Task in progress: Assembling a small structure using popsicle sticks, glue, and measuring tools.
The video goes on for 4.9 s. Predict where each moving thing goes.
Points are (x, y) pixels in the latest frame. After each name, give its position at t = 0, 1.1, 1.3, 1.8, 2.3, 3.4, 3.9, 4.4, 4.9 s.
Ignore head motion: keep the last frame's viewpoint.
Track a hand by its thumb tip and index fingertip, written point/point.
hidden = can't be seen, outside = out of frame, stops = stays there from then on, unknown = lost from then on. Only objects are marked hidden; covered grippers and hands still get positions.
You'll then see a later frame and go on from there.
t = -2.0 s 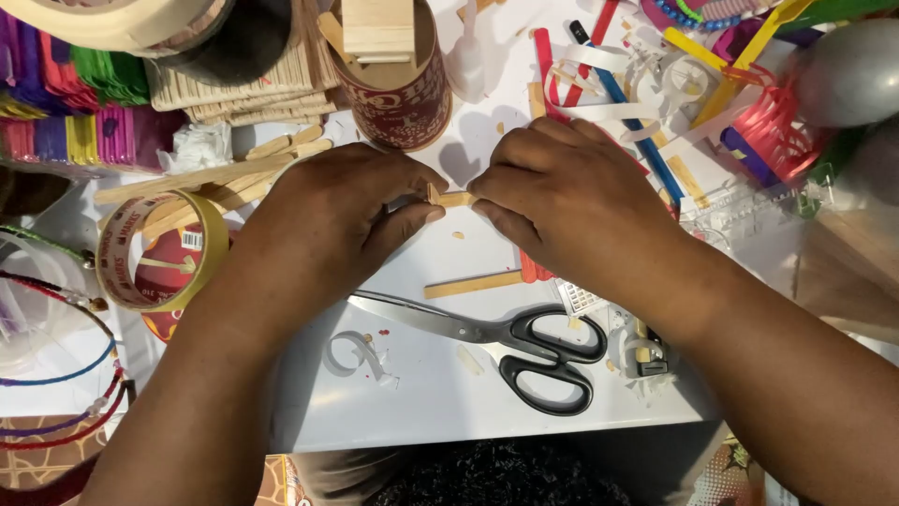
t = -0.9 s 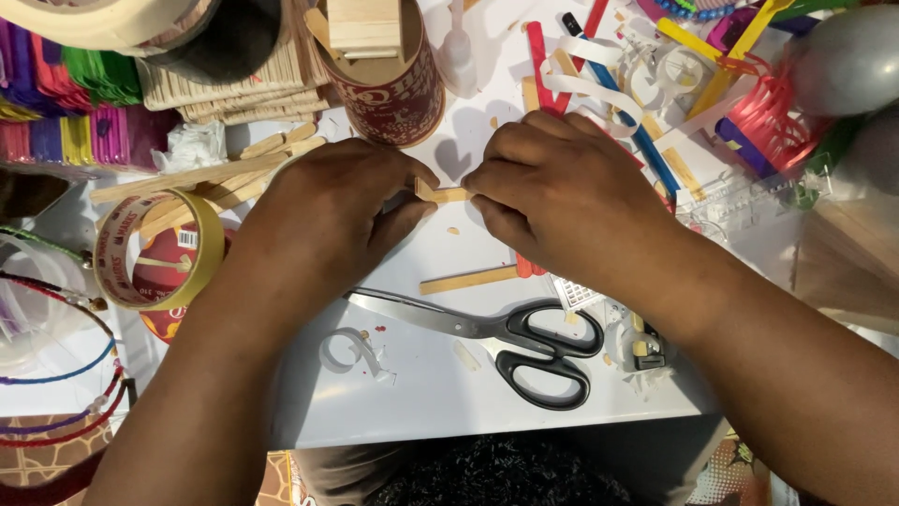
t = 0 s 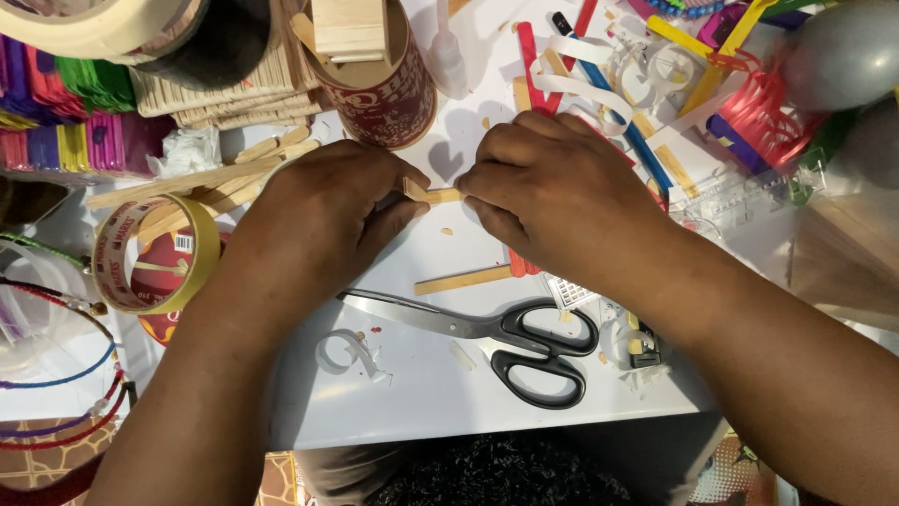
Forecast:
white glue bottle: (449, 62) (449, 62) (449, 62) (449, 62) (449, 62) (474, 40) (579, 148) (638, 193) (580, 201)
popsicle stick frame with red panel: (518, 261) (518, 263) (518, 263) (518, 261) (520, 238) (512, 230) stops
right hand: (471, 191)/(468, 189) (469, 189)/(469, 189) (471, 187)/(472, 189) (472, 185)/(471, 191) (503, 168)/(506, 159) (466, 71)/(456, 38) (565, 171)/(572, 144) (626, 211)/(639, 180) (593, 228)/(589, 182)

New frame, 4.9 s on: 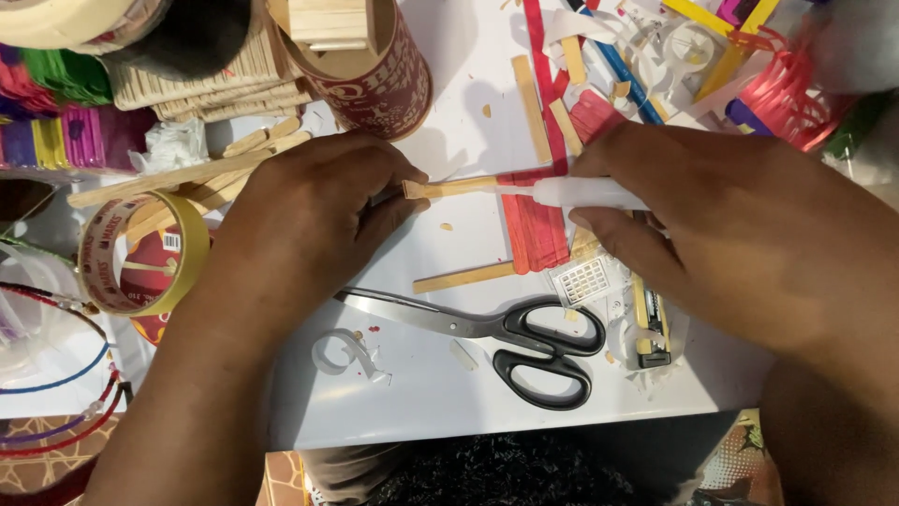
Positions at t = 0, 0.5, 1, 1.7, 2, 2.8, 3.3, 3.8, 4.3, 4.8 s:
white glue bottle: (586, 194) (591, 193) (592, 183) (580, 170) (574, 165) (568, 159) (571, 157) stops
right hand: (599, 223)/(595, 174) (606, 228)/(594, 178) (591, 218)/(589, 169) (556, 206)/(542, 165) (540, 196)/(543, 163) (528, 189)/(547, 143) (535, 187)/(553, 138) stops

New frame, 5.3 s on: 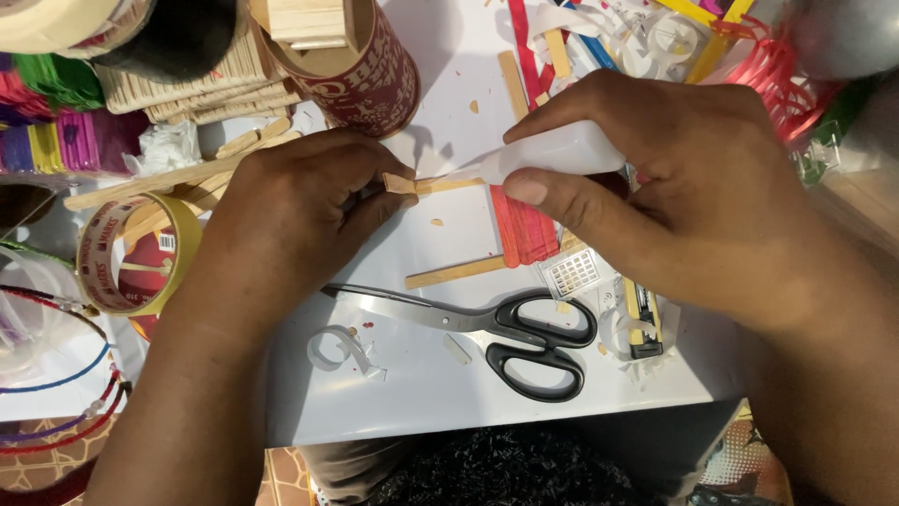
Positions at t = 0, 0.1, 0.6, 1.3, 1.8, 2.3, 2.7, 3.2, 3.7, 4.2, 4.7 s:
white glue bottle: (555, 152) (554, 153) (554, 149) (557, 144) (577, 126) (587, 110) (591, 106) (594, 101) (624, 94) (645, 57) (598, 107)
popsicle stick frame with red panel: (507, 224) (508, 223) (507, 224) (508, 222) (506, 219) (505, 217) (498, 228) (501, 225) (502, 213) (480, 234) (505, 221)
plain cut wooden stick: (399, 183) (398, 184) (398, 183) (400, 183) (399, 180) (396, 177) (394, 176) (393, 187) (399, 181) (385, 164) (406, 179)
left hand: (398, 190)/(402, 172) (395, 192)/(397, 174) (395, 189)/(399, 175) (397, 192)/(400, 174) (412, 194)/(401, 178) (406, 194)/(389, 180) (400, 194)/(378, 192) (382, 207)/(397, 180) (406, 205)/(394, 190) (375, 190)/(399, 102) (404, 202)/(388, 169)
right hand: (517, 186)/(535, 136) (516, 188)/(533, 139) (517, 181)/(529, 141) (517, 179)/(530, 142) (540, 149)/(553, 124) (551, 130)/(562, 90) (554, 127)/(567, 96) (555, 118)/(565, 88) (577, 98)/(620, 68) (601, 85)/(644, 14) (573, 129)/(581, 120)

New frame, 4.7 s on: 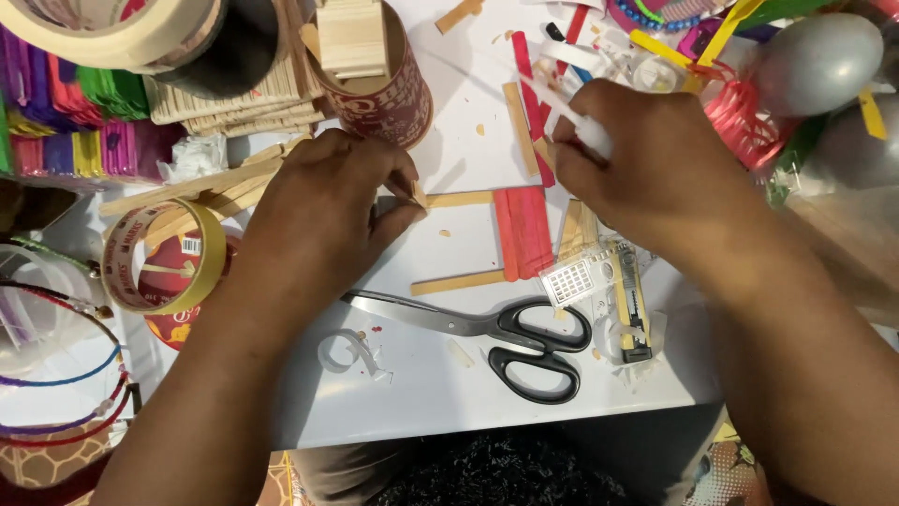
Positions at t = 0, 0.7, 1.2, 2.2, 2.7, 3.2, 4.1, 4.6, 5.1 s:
white glue bottle: (591, 134) (620, 121) (606, 136) (554, 156) (585, 150) (637, 105) (646, 93) (641, 115) (554, 238)
popsicle stick frame with red panel: (507, 233) (500, 223) (489, 216) (433, 324) (480, 288) (542, 216) (519, 176) stops
plain cut wooden stick: (417, 193) (408, 196) (414, 186) (344, 306) (386, 260) (451, 218) (438, 192) (424, 164) (424, 164)
plain cut wooden stick: (521, 129) (521, 129) (521, 129) (462, 167) (497, 144) (546, 65) (573, 40) (567, 72) (448, 240)
left hand: (414, 214)/(402, 183) (385, 220)/(382, 195) (366, 234)/(367, 216) (317, 258)/(297, 219) (360, 234)/(346, 208) (428, 207)/(408, 193) (396, 196)/(397, 182) (389, 209)/(378, 211) (472, 273)/(466, 252)
right hand: (570, 152)/(576, 145) (581, 123)/(605, 146) (573, 140)/(621, 163) (537, 159)/(508, 135) (551, 162)/(546, 146) (578, 106)/(586, 107) (585, 95)/(596, 90) (576, 135)/(583, 119) (497, 266)/(493, 249)

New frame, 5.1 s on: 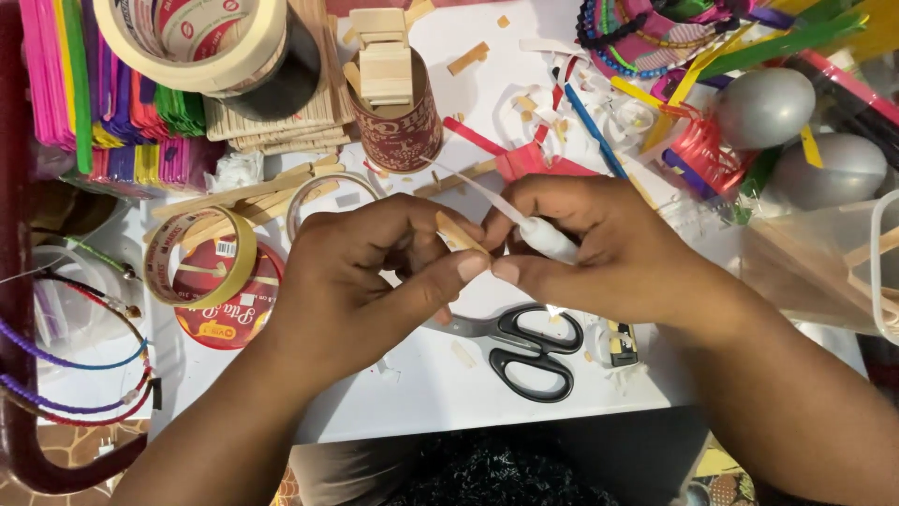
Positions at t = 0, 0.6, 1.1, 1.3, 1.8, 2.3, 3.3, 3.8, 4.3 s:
white glue bottle: (548, 240) (558, 130) (471, 73) (466, 73) (540, 104) (588, 146) (710, 88) (758, 52) outside
popsicle stick frame with red panel: (514, 167) (514, 167) (514, 167) (514, 167) (514, 167) (508, 199) (428, 243) (442, 202) (445, 156)
plain cut wooden stick: (435, 180) (435, 180) (435, 180) (435, 180) (435, 180) (438, 164) (502, 173) (527, 166) (522, 136)
plain cut wooden stick: (459, 235) (461, 279) (426, 269) (427, 266) hidden hidden (396, 277) stops
left hand: (479, 263)/(474, 245) (441, 298)/(436, 299) (406, 282)/(377, 295) (404, 282)/(381, 290) (435, 262)/(412, 256) (455, 269)/(434, 260) (464, 295)/(454, 271) (454, 272)/(444, 247) (448, 246)/(441, 220)
right hand: (499, 265)/(496, 249) (529, 125)/(512, 96) (452, 77)/(446, 46) (451, 79)/(445, 46) (532, 85)/(521, 62) (554, 147)/(545, 148) (680, 99)/(735, 52) (746, 79)/(759, 43) (784, 64)/(760, 68)

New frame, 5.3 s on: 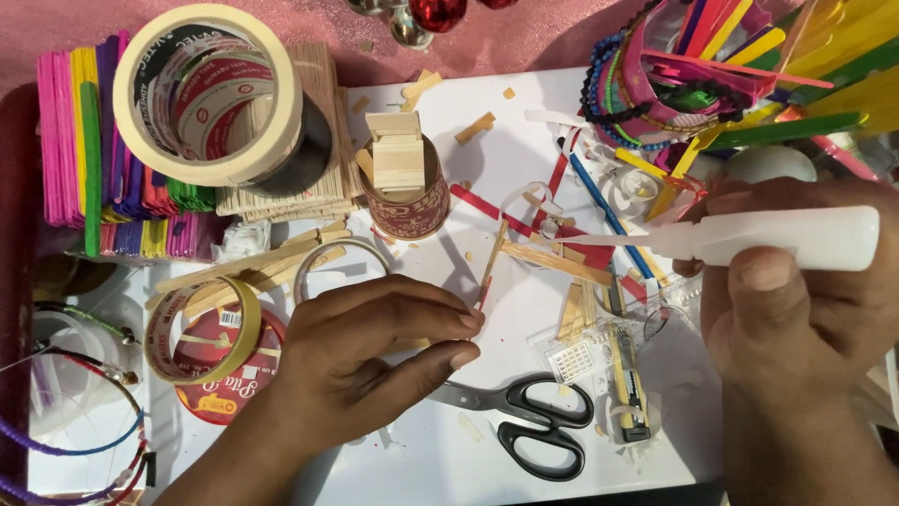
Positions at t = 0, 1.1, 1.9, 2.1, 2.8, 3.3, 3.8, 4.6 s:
white glue bottle: (780, 238) (655, 169) (507, 161) stops
popsicle stick frame with red panel: (482, 292) (463, 329) (460, 350) (460, 350) (471, 334) (480, 335) (434, 357) (526, 334)
plain cut wooden stick: (556, 263) (539, 268) (502, 264) (502, 264) (479, 216) (467, 194) (494, 233) (548, 201)
clear plastic ruler: (642, 326) (642, 326) (642, 326) (642, 326) (642, 326) (642, 326) (595, 366) (529, 479)
left hand: (474, 352)/(468, 330) (445, 353)/(447, 318) (441, 389)/(444, 371) (438, 389)/(444, 370) (414, 357)/(415, 333) (406, 328)/(391, 291) (391, 305)/(368, 277) (438, 337)/(427, 315)
right hand: (760, 261)/(764, 213) (642, 179)/(679, 154) (509, 170)/(534, 150) (506, 178)/(535, 152) (577, 328)/(570, 314) (509, 449)/(521, 389) (624, 365)/(592, 318) (558, 432)/(566, 341)

